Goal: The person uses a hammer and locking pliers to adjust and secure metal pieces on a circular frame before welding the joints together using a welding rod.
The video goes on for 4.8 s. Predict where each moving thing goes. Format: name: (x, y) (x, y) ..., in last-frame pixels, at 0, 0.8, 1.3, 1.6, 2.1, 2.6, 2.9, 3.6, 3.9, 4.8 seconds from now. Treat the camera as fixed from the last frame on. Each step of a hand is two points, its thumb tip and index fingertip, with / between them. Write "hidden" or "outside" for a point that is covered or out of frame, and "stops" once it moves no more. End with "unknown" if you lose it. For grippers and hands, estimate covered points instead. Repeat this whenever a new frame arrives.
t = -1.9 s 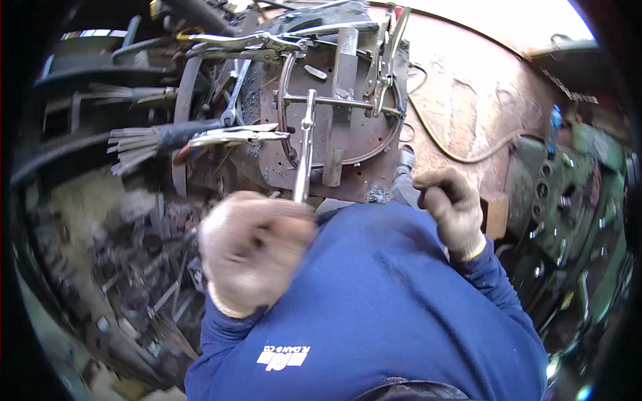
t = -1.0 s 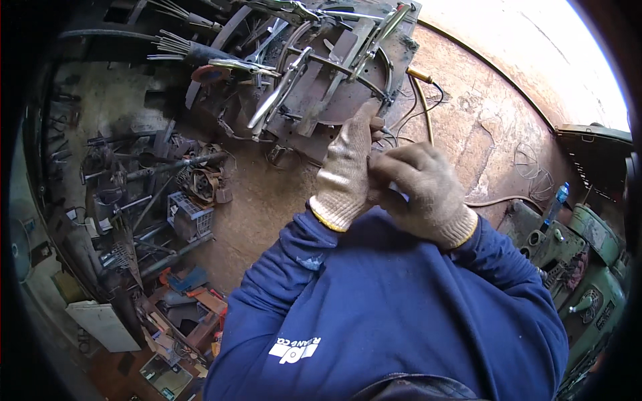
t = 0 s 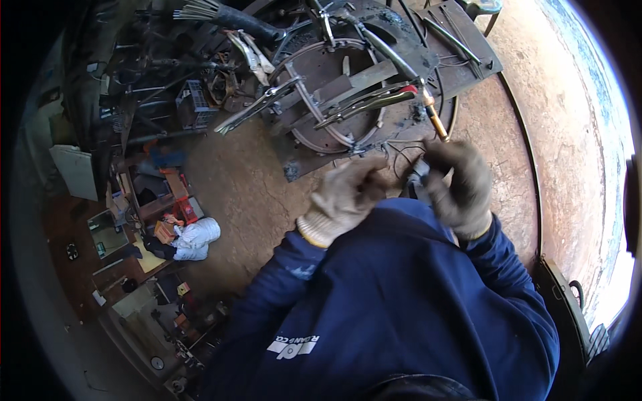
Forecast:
ball-peen hammer: (381, 48) (367, 36) (387, 20) outside (346, 147) (334, 153) (335, 156) (320, 124) (327, 121) (322, 140)
left hand: (384, 182)/(381, 161) (306, 182)/(301, 168) (291, 163)/(284, 152) (214, 153)/(188, 150) (244, 121)/(247, 105) (244, 122)/(246, 107) (245, 121)/(249, 106) stops
right hand: (419, 169)/(426, 142) (379, 51)/(390, 29) (412, 41)/(407, 31) (459, 68)/(457, 40) (366, 182)/(372, 157) (350, 176)/(359, 161) (353, 176)/(361, 160) (341, 163)/(351, 158) (344, 168)/(355, 159) (344, 176)/(353, 155)

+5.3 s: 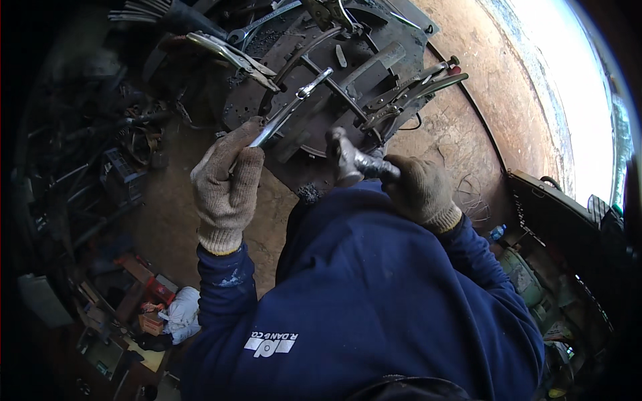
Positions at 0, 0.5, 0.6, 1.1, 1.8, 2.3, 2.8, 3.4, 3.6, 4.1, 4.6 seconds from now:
ball-peen hammer: (361, 163) (358, 178) (351, 180) (362, 137) (343, 122) (354, 130) (360, 86) (349, 62) (414, 65) (395, 180) (382, 145)
left hand: (254, 146)/(252, 123) (248, 145)/(246, 122) (245, 143)/(244, 122) (249, 138)/(247, 112) (253, 139)/(249, 114) (259, 138)/(254, 119) (268, 139)/(262, 117) (273, 137)/(267, 115) (274, 136)/(266, 113) (247, 138)/(255, 115) (249, 137)/(251, 112)
right hand: (385, 184)/(388, 160) (381, 194)/(390, 165) (382, 187)/(389, 162) (378, 177)/(386, 158) (368, 168)/(380, 154) (371, 158)/(385, 150) (373, 148)/(385, 134) (369, 109)/(386, 118) (416, 131)/(402, 123) (398, 194)/(403, 178) (390, 177)/(396, 163)

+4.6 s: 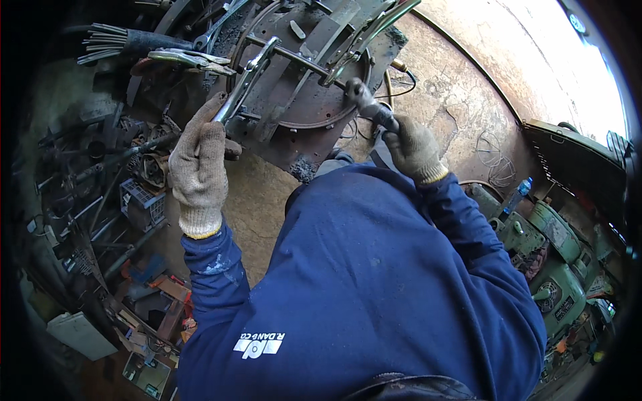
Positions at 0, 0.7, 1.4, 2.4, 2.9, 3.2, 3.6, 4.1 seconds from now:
ball-peen hammer: (372, 107) (390, 112) (434, 50) outside outside stops
left hand: (215, 122)/(219, 101) (210, 119)/(213, 99) (205, 135)/(186, 109) (349, 230)/(346, 231) (342, 214)/(341, 214) (349, 215)/(347, 215) (350, 223)/(351, 222) (193, 151)/(185, 141)
right hand: (387, 138)/(390, 123) (379, 138)/(371, 137) (429, 84)/(424, 83) outside outside unknown

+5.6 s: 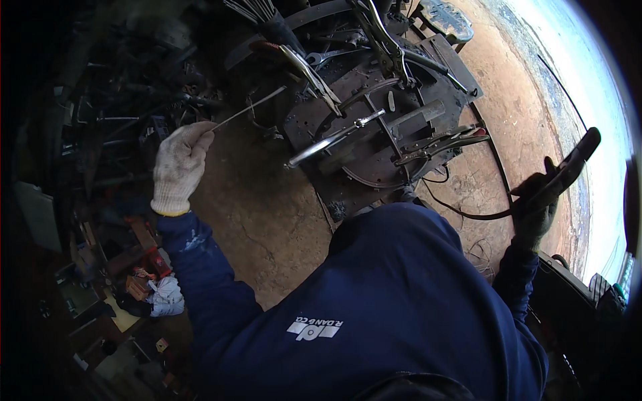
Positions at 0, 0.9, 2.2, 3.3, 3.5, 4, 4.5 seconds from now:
welding electrode holder with electrode: (564, 174) (492, 172) (448, 172) (445, 168) (448, 169) (445, 168) (442, 168)
thin welding rod: (248, 108) (318, 99) (319, 104) (305, 111) (308, 109) (316, 103) (316, 104)
left hand: (212, 133)/(215, 127) (272, 125)/(287, 104) (265, 140)/(284, 116) stops
right hand: (550, 186)/(545, 158) (459, 204)/(469, 167) (432, 201)/(449, 172) (438, 199)/(445, 172) (442, 198)/(446, 177) (429, 199)/(447, 171) (429, 197)/(445, 167)

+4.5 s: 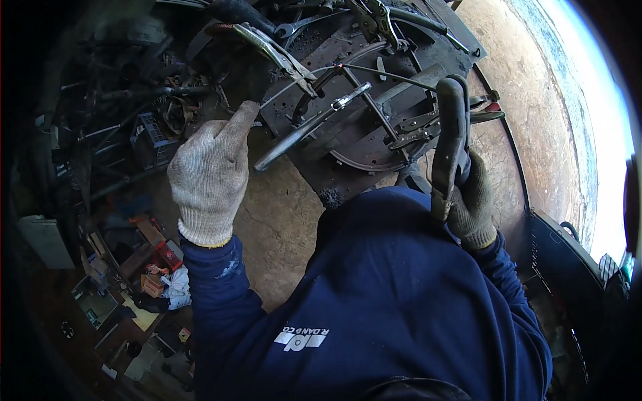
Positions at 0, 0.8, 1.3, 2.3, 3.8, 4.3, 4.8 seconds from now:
welding electrode holder with electrode: (449, 143) (477, 150) (463, 149) (445, 142) (448, 142) (442, 142) (440, 142)
thin welding rod: (291, 85) (277, 85) (291, 84) stops
right hand: (437, 181)/(454, 143) (479, 162)/(463, 144) (441, 183)/(458, 153) (434, 181)/(450, 145) (428, 184)/(451, 144) stops

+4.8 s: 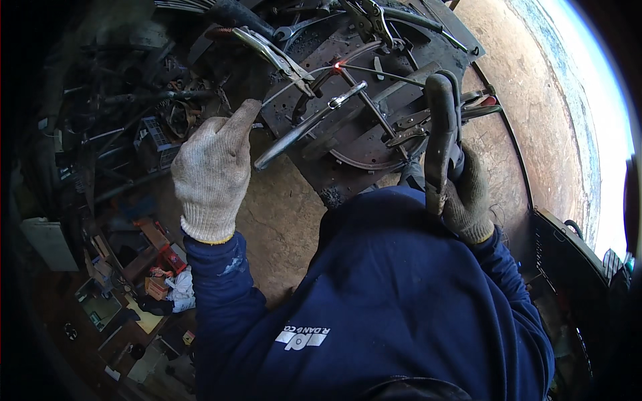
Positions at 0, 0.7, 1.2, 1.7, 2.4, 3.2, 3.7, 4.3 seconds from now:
thin welding rod: (291, 85) (285, 84) (284, 85) (276, 84) (254, 83) (253, 90) stops
left hand: (242, 133)/(253, 106) (235, 129)/(247, 105) (237, 130)/(245, 105) (227, 133)/(235, 109) (212, 137)/(215, 112) (216, 141)/(217, 117) stops

